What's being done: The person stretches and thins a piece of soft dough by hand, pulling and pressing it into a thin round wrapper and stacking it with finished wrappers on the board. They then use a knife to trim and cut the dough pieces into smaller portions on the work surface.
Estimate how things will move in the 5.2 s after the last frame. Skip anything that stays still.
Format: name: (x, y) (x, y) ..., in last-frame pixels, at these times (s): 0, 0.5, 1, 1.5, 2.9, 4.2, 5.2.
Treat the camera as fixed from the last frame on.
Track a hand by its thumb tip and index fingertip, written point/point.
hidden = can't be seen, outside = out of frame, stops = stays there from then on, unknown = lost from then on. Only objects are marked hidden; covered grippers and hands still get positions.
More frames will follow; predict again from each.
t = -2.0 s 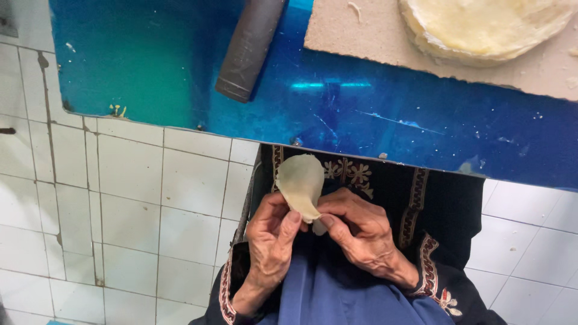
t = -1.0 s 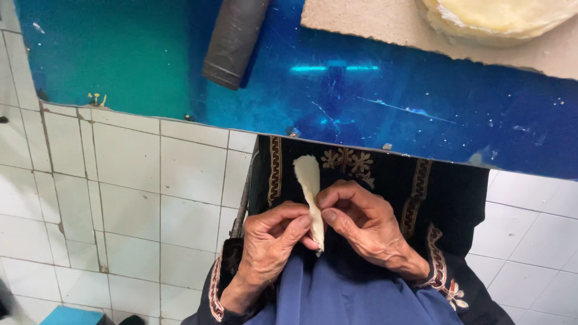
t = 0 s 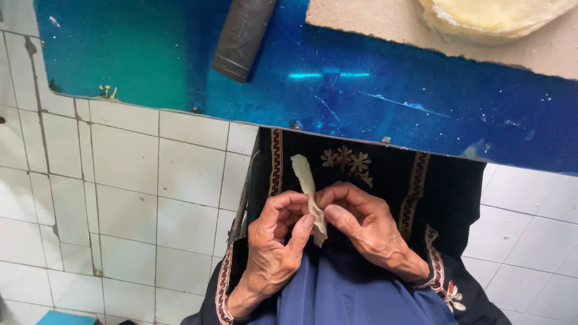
thin round dough wrapper: (311, 199) (309, 197) (309, 182) (309, 192) (297, 189) (244, 185) (324, 186)
left hand: (311, 218)/(304, 197) (299, 216)/(292, 189) (308, 213)/(302, 208) (310, 211)/(301, 193) (259, 186)/(263, 181) (230, 179)/(232, 166) (287, 191)/(297, 167)
right hand: (330, 212)/(321, 203) (325, 209)/(324, 204) (321, 220)/(319, 196) (326, 210)/(323, 204) (347, 179)/(331, 165) outside (346, 191)/(332, 176)

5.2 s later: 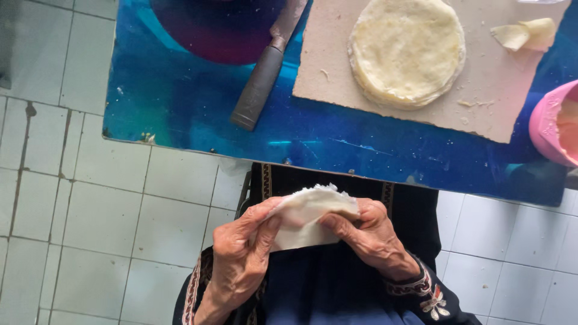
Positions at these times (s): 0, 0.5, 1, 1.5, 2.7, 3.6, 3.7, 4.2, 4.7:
thin round dough wrapper: (307, 217) (364, 204) (421, 44) (400, 48) (400, 50) (411, 47) stops
stack of round dough wrappers: (406, 51) (406, 51) (406, 51) (406, 51) (406, 51) (406, 51) (406, 51) (418, 45) (421, 44)
left hand: (278, 220)/(285, 201) (338, 204)/(333, 194) (402, 9)/(399, 2) (372, 11)/(362, 8) (380, 31)/(370, 4) (386, 28)/(379, 1) (387, 28)/(378, 1) (387, 28)/outside (387, 26)/outside
right hand: (325, 221)/(313, 211) (395, 186)/(384, 181) outside/(446, 3) (433, 10)/(440, 14) (441, 33)/(454, 20) (435, 48)/(460, 34) (434, 48)/(459, 30) (429, 47)/(449, 27) (440, 38)/outside

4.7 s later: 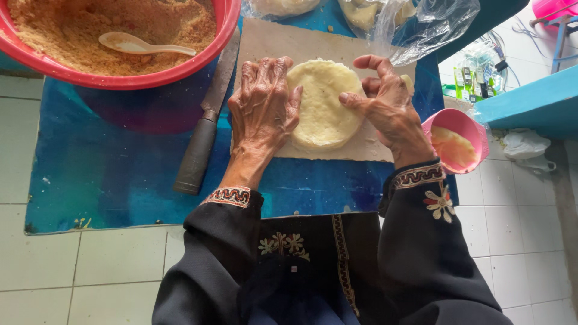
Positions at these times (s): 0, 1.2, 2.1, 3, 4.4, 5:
knife with dark handle: (210, 111) (210, 111) (210, 111) (210, 111) (443, 91) (371, 143)
left hand: (299, 90)/(289, 62) (292, 84)/(308, 79) (285, 67)/(313, 72) (271, 56)/(257, 36) (321, 115)/(301, 59) (320, 105)/(285, 49)
right hand: (340, 95)/(355, 61) (385, 61)/(387, 43) (344, 100)/(344, 84) (306, 130)/(305, 119) (484, 137)/(502, 122) (381, 178)/(387, 156)

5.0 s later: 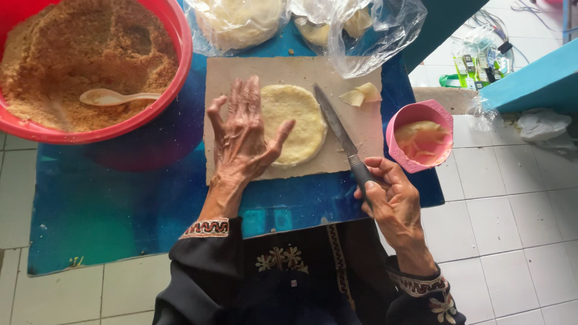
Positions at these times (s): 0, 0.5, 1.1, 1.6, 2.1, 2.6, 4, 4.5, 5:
knife with dark handle: (350, 152) (347, 155) (315, 68) (323, 67) (328, 69) (326, 75) (301, 149) (304, 151) (295, 149)
left hand: (294, 123)/(252, 77) (301, 134)/(273, 84) (239, 97)/(221, 71) (246, 95)/(228, 75) (257, 120)/(265, 76) (271, 129)/(282, 100) (247, 105)/(240, 86) (232, 104)/(231, 91) (265, 127)/(259, 102)
right hand: (364, 185)/(368, 162) (351, 179)/(350, 162) (309, 107)/(322, 89) (314, 106)/(326, 94) (317, 104)/(333, 88) (318, 106)/(335, 85) (310, 184)/(312, 146) (311, 185)/(312, 142) (302, 186)/(301, 145)

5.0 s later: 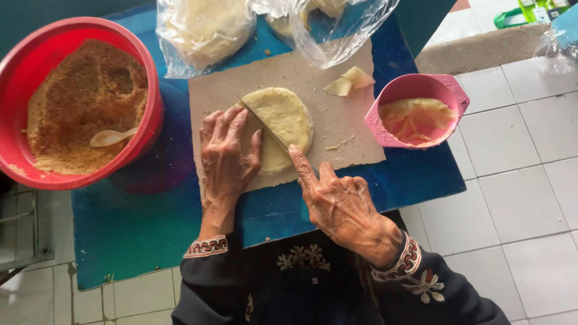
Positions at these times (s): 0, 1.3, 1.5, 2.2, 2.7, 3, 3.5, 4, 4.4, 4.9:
knife with dark handle: (287, 150) (298, 150) (295, 145) (293, 145) (287, 137) (303, 151) (311, 162) (314, 169) (326, 179) (327, 186)
left hand: (258, 132)/(245, 109) (272, 136)/(260, 114) (272, 137)/(258, 115) (280, 148)/(265, 122) (281, 148)/(264, 121) (281, 146)/(264, 119) (290, 148)/(263, 119) (288, 149)/(263, 121) (291, 155)/(263, 120) (291, 154)/(261, 119)
right hand: (304, 185)/(295, 144) (325, 190)/(306, 148) (321, 185)/(302, 144) (319, 186)/(297, 143) (312, 172)/(289, 133) (326, 188)/(308, 149) (330, 200)/(315, 157) (336, 209)/(321, 168) (346, 220)/(333, 180) (348, 228)/(335, 189)

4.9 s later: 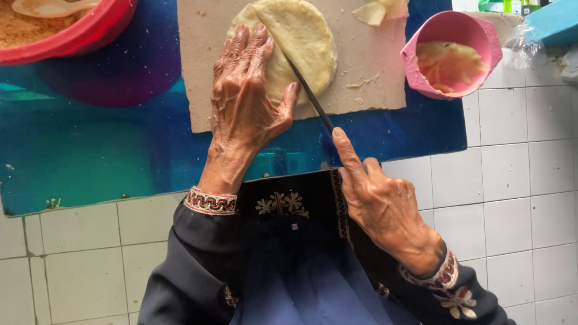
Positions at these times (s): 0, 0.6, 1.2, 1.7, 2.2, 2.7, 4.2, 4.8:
knife with dark handle: (331, 129) (336, 134) (297, 64) (340, 140) (343, 125) (345, 131) (304, 78) (311, 71)
left hand: (293, 87)/(266, 35) (292, 88)/(267, 36) (294, 87)/(270, 35) (292, 85)/(267, 37) (291, 88)/(265, 38) (290, 86)/(266, 39) (288, 89)/(267, 41) (238, 43)/(228, 25)
right hand: (344, 176)/(342, 133) (347, 177)/(344, 135) (317, 115)/(305, 61) (349, 184)/(349, 140) (349, 167)/(351, 121) (357, 174)/(356, 125) (319, 124)/(311, 74) (318, 110)/(320, 56)

